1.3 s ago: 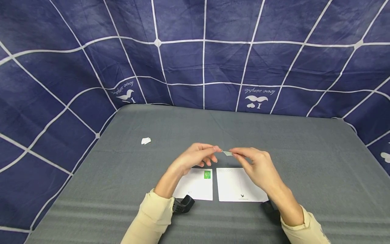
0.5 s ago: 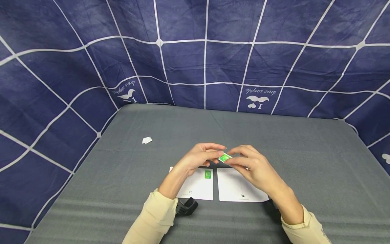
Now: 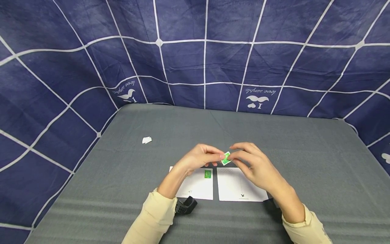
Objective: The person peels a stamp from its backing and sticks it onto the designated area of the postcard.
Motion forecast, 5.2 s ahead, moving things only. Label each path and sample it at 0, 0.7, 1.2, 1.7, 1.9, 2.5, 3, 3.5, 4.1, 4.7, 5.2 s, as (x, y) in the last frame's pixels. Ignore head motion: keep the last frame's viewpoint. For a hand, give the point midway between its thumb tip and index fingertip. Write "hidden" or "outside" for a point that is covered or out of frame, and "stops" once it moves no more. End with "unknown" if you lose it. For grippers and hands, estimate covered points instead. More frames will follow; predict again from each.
green postage stamp: (226, 159) (231, 153) (233, 155) (242, 150) (245, 149) (249, 152) (259, 170) stops
left hand: (224, 158) (228, 156) (232, 160) (235, 172) (236, 183) (236, 188) (236, 188) unknown
right hand: (230, 162) (235, 153) (235, 154) (244, 149) (247, 148) (251, 152) (260, 171) stops

